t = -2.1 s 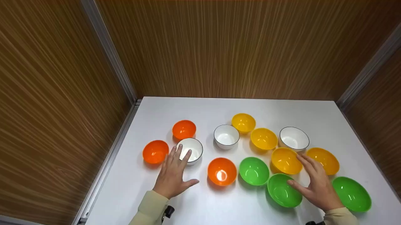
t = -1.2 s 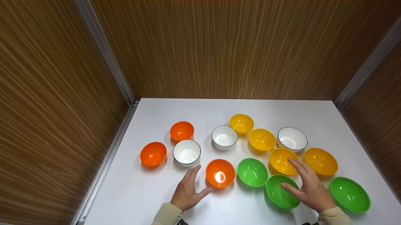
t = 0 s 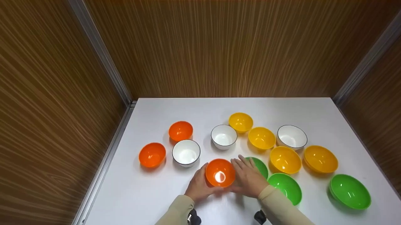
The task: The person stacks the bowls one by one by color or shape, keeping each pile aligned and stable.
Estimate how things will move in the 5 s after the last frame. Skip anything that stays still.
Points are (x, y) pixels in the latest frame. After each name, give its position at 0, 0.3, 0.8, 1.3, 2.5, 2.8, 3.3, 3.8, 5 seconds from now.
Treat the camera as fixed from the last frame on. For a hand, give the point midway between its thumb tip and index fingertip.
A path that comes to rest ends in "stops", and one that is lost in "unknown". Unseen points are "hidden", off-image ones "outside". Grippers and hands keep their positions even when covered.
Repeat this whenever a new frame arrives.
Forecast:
left hand: (218, 173) (214, 172) (210, 169) (210, 168) (192, 166) (176, 156) (162, 153) (160, 156) (157, 155)
right hand: (232, 173) (225, 173) (223, 171) (222, 168) stops

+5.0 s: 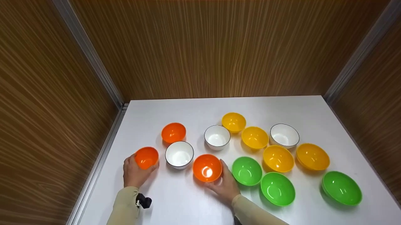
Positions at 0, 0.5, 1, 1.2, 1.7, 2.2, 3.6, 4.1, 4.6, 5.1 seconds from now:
orange plastic bowl: (146, 158) (148, 154) (178, 155) (187, 158) (204, 162) (208, 162) (207, 166) stops
left hand: (150, 158) (153, 156) (181, 156) (190, 161) (207, 167) (212, 165) (208, 158) (185, 139) (173, 134) (167, 135)

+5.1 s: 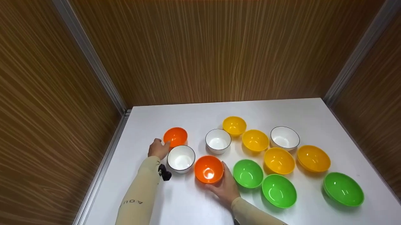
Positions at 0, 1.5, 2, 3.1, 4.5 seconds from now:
orange plastic bowl: (175, 137) (175, 137) (175, 137) (183, 129) (207, 158)
left hand: (168, 140) (169, 142) (170, 145) (176, 131) (198, 161)

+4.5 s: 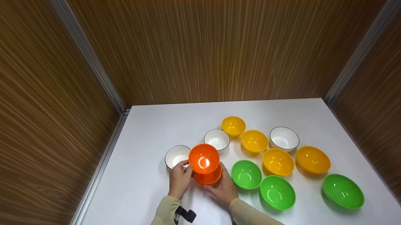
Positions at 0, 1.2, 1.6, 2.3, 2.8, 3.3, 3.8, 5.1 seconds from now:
orange plastic bowl: (204, 159) (207, 169) stops
left hand: (195, 162) (197, 169) (198, 169) (197, 169) (197, 169) (183, 164) (174, 164) (180, 163)
right hand: (215, 171) (214, 171) (214, 171) (214, 171) (214, 171) (218, 173) (224, 182) (238, 139)

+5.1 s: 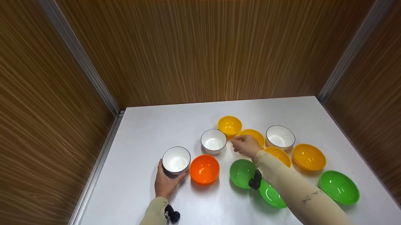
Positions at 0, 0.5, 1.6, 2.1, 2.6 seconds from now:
right hand: (235, 139) (228, 141) (226, 145) stops

